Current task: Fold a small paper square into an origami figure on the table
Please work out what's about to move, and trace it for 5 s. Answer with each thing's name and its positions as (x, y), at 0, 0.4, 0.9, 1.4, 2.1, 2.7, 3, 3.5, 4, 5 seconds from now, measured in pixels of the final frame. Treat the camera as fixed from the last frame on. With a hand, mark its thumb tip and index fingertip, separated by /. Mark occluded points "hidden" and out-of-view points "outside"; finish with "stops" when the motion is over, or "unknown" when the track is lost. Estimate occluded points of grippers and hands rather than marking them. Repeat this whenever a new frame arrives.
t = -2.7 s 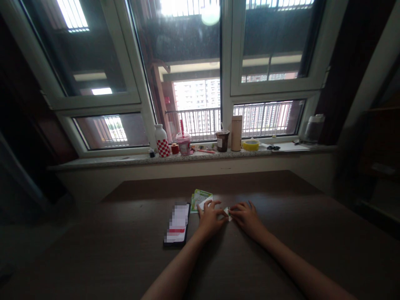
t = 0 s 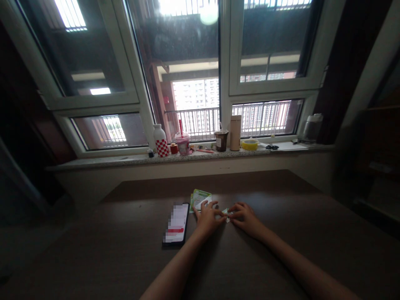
right hand: (230, 220)/(226, 219) (229, 220)/(226, 219) (229, 219)/(226, 218) (230, 219)/(226, 217) (231, 218)/(228, 218) (231, 218)/(228, 217) (231, 215)/(229, 214) (230, 214)/(228, 213) (232, 218)/(228, 213) (232, 215)/(231, 212)

